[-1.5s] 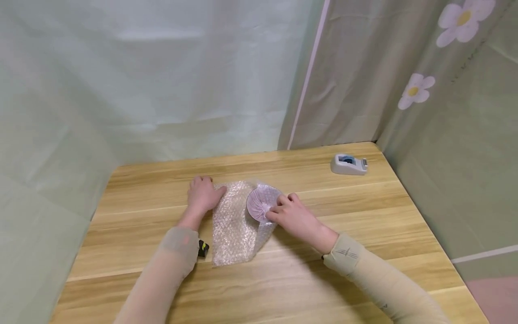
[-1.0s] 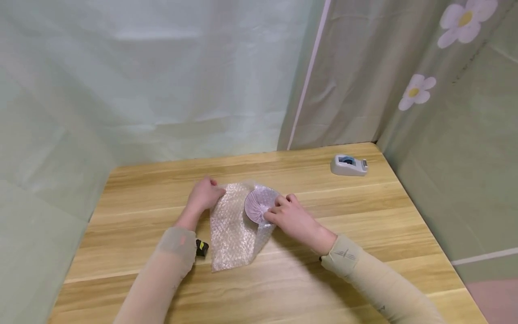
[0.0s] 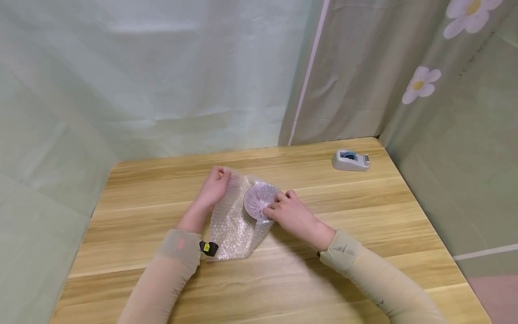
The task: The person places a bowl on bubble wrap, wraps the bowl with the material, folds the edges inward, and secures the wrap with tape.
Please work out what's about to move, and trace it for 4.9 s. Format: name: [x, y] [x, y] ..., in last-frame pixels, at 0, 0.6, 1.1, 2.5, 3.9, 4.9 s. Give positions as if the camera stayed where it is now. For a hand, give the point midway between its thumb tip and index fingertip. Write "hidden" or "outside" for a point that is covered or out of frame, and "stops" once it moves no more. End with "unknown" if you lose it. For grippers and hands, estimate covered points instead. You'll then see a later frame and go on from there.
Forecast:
clear bubble wrap sheet: [243, 216] [245, 218] [249, 221] [252, 222] stops
left hand: [219, 173] [237, 179] [247, 194] [251, 208] stops

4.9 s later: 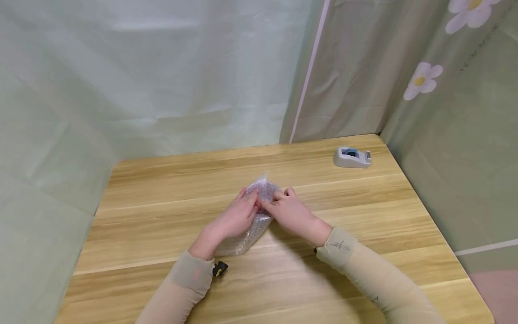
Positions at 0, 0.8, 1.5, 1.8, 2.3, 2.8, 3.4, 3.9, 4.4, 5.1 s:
clear bubble wrap sheet: [256, 220] [250, 218] [246, 218] [246, 218] [246, 217] [245, 218] [244, 219] [251, 213] [256, 207] [256, 204]
left hand: [250, 208] [226, 212] [204, 240] [207, 249] [211, 248] [206, 247] [206, 245] [219, 228] [235, 200] [256, 184]
right hand: [257, 208] [253, 212] [255, 212] [255, 212] [254, 212] [254, 213] [252, 214] [251, 215] [252, 216] [264, 220]

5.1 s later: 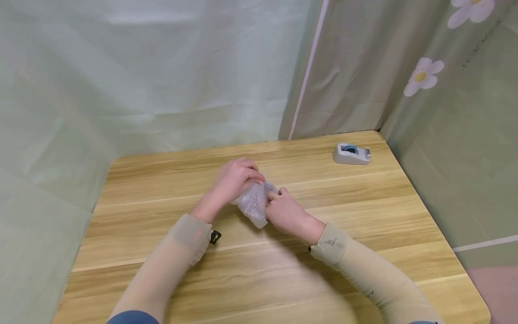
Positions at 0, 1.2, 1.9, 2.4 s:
left hand: [254, 181] [257, 195] [255, 192] [248, 190]
right hand: [263, 218] [262, 206] [252, 216] [252, 216]

